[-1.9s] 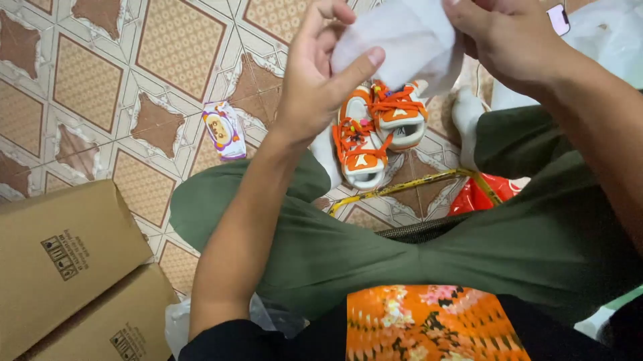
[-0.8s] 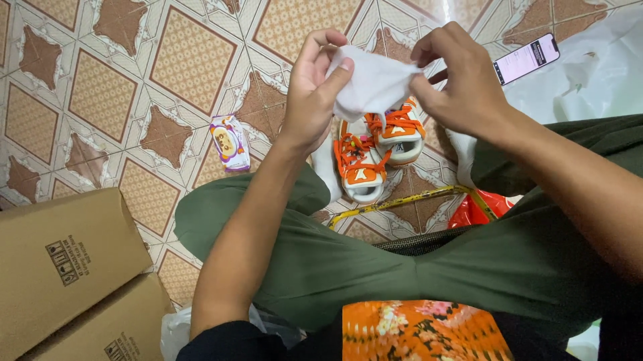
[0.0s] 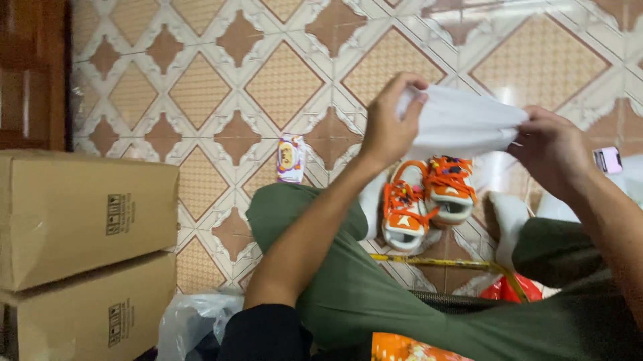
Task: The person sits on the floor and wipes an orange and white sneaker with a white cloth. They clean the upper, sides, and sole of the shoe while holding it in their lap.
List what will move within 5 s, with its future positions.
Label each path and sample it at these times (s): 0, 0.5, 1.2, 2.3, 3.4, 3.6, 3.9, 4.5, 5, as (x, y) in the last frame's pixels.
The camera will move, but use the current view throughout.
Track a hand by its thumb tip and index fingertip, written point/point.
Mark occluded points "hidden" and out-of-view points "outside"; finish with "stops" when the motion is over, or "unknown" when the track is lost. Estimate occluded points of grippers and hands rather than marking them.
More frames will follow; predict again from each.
white wiping cloth: (460, 122) (477, 131) (459, 132) (491, 138) (556, 90) (552, 85) (559, 85) (558, 90) (551, 88)
orange and white sneaker: (406, 206) (406, 206) (406, 206) (406, 206) (405, 201) (400, 199) (401, 198) (436, 82) (482, 90)
left hand: (424, 96)/(425, 89) (429, 100)/(430, 94) (422, 94)/(420, 88) (489, 149)/(496, 131) (408, 217)/(387, 228) (401, 204)/(410, 213) (388, 191)/(405, 189) (396, 126)/(405, 118) (419, 110)/(443, 105)
right hand: (520, 128)/(520, 124) (534, 118)/(530, 117) (486, 150)/(488, 159) (490, 130)/(482, 113) (551, 89)/(538, 75) (542, 89)/(532, 72) (550, 91)/(540, 72) (559, 106)/(548, 79) (544, 110)/(538, 112)

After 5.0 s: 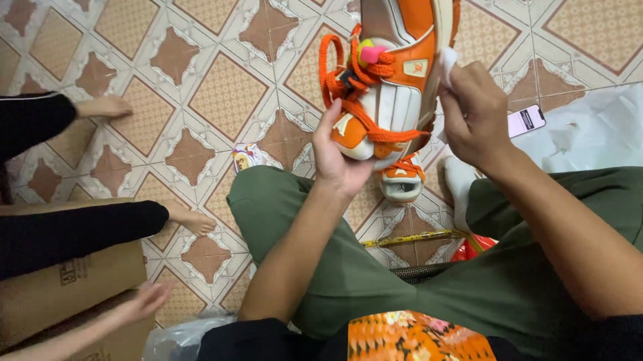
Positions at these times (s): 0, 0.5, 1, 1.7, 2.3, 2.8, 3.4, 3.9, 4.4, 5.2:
white wiping cloth: (447, 64) (420, 75) (406, 90) (413, 92) (409, 105) (406, 120) (412, 112) (414, 110) (416, 108) (438, 80)
orange and white sneaker: (392, 75) (369, 79) (361, 81) (367, 87) (370, 89) (371, 91) (377, 95) (380, 94) (381, 94) (402, 104)
left hand: (338, 102)/(362, 94) (338, 110)/(348, 102) (331, 108)/(342, 102) (344, 107)/(351, 105) (350, 109)/(354, 110) (352, 112)/(354, 113) (359, 115)/(360, 115) (360, 116)/(361, 114) (361, 118)/(362, 119) (393, 133)/(392, 127)
right hand: (445, 85)/(442, 88) (423, 96)/(411, 89) (412, 113)/(409, 114) (416, 117)/(413, 118) (415, 124)/(409, 123) (413, 143)/(411, 145) (414, 134)/(409, 135) (417, 132)/(402, 119) (418, 126)/(411, 125) (441, 93)/(426, 87)

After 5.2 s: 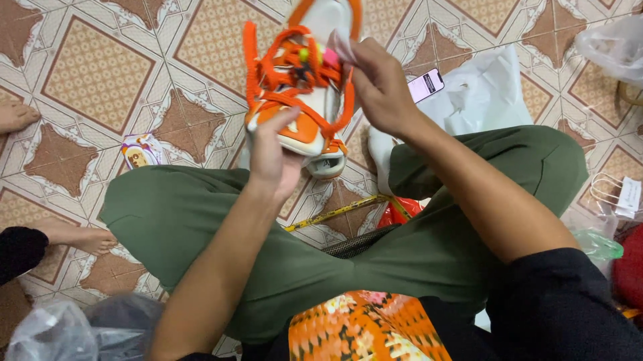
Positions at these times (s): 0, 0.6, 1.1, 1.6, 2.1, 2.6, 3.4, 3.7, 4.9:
white wiping cloth: (342, 46) (367, 25) (343, 53) (345, 51) (356, 39) (347, 59) (355, 77) (352, 81) (344, 61)
orange and white sneaker: (304, 76) (282, 82) (288, 86) (297, 87) (298, 90) (300, 100) (293, 92) (292, 87) (288, 87)
left hand: (302, 110)/(300, 104) (310, 111)/(296, 93) (308, 116)/(293, 97) (301, 116)/(298, 105) (291, 114)/(292, 102) (306, 125)/(304, 114) (302, 121)/(283, 92) (295, 116)/(286, 98) (282, 113)/(280, 100)
right hand: (347, 61)/(330, 55) (387, 46)/(382, 49) (365, 67)/(331, 49) (375, 60)/(347, 53) (382, 55)/(360, 42) (375, 69)/(349, 55) (365, 88)/(342, 82) (370, 94)/(337, 82) (357, 87)/(337, 57)

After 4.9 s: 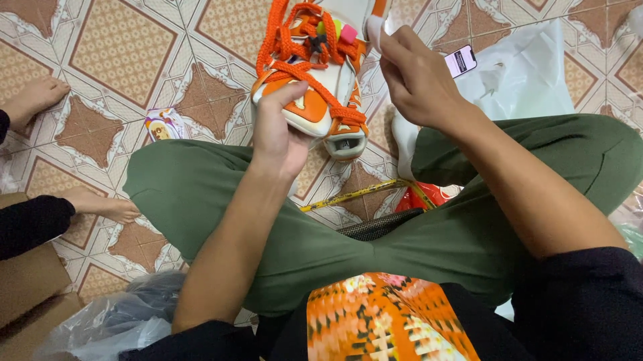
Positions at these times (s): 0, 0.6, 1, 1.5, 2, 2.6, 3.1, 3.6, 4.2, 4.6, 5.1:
white wiping cloth: (375, 30) (369, 40) (410, 9) (385, 28) (379, 48) (379, 60) (371, 54) (372, 64) (392, 37) (397, 31) (396, 31)
orange and white sneaker: (313, 58) (319, 59) (331, 58) (313, 75) (304, 80) (326, 92) (318, 87) (314, 90) (312, 83) (313, 81) (311, 78)
left hand: (307, 85)/(304, 72) (311, 87)/(312, 78) (329, 96)/(318, 71) (341, 119)/(309, 82) (335, 125)/(308, 93) (328, 93)/(311, 76) (324, 91)/(308, 76) (315, 97)/(301, 80) (300, 89)/(290, 71) (299, 89)/(285, 66) (315, 99)/(292, 73)
right hand: (387, 60)/(367, 26) (382, 70)/(368, 53) (398, 53)/(389, 44) (402, 56)/(380, 20) (403, 74)/(370, 50) (396, 86)/(370, 69) (393, 84)/(366, 63) (390, 92)/(363, 76) (412, 62)/(386, 37) (416, 56)/(389, 28) (414, 57)/(387, 25)

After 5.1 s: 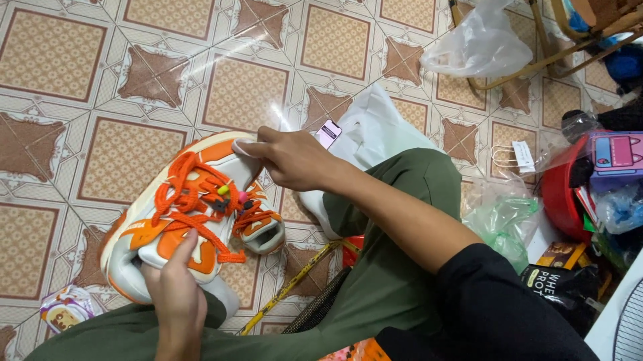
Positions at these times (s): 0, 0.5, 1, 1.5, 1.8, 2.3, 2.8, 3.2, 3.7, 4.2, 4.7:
white wiping cloth: (243, 147) (243, 150) (264, 131) (253, 138) (247, 150) (256, 149) (263, 145) (242, 175) (243, 177) (249, 154) (254, 147)
orange and white sneaker: (183, 213) (164, 212) (160, 204) (155, 204) (150, 214) (152, 208) (173, 190) (189, 191) (198, 205) (197, 207) (193, 212)
left hand: (191, 229)/(166, 214) (204, 231)/(185, 215) (165, 236)/(132, 229) (180, 247)/(135, 244) (210, 245)/(181, 232) (176, 245)/(145, 231) (125, 249)/(98, 222) (138, 241)/(137, 211) (150, 239)/(156, 217) (158, 235)/(161, 221) (162, 237)/(142, 219)
right hand: (267, 159)/(235, 145) (272, 167)/(227, 152) (292, 145)/(264, 141) (280, 149)/(245, 135) (277, 168)/(240, 149) (284, 163)/(247, 148) (292, 162)/(260, 144) (264, 195)/(236, 173) (283, 183)/(239, 179) (273, 159)/(245, 161) (283, 155)/(251, 153)

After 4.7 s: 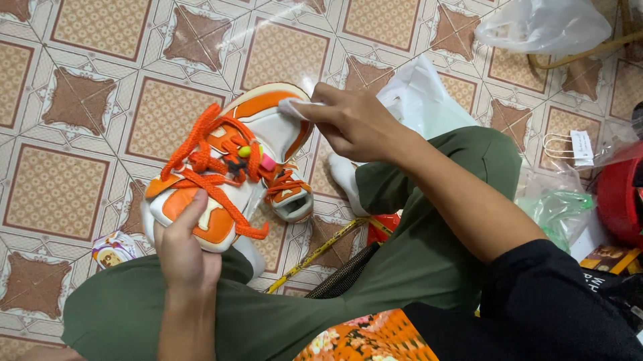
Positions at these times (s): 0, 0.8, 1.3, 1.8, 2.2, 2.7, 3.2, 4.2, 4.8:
white wiping cloth: (292, 107) (303, 114) (293, 164) (282, 216) (311, 295) (327, 292) outside (342, 348) outside
orange and white sneaker: (229, 168) (204, 161) (282, 204) (284, 249) (255, 322) (266, 352) (266, 349) (287, 337) (305, 344)
left hand: (201, 188)/(182, 170) (227, 198)/(209, 177) (272, 248)/(286, 247) (274, 296)/(300, 279) outside outside outside outside outside
right hand: (321, 118)/(289, 114) (327, 127)/(289, 117) (318, 171)/(285, 172) (315, 218)/(272, 223) (334, 306)/(304, 305) (340, 314)/(326, 302) outside (366, 360)/(338, 349) outside

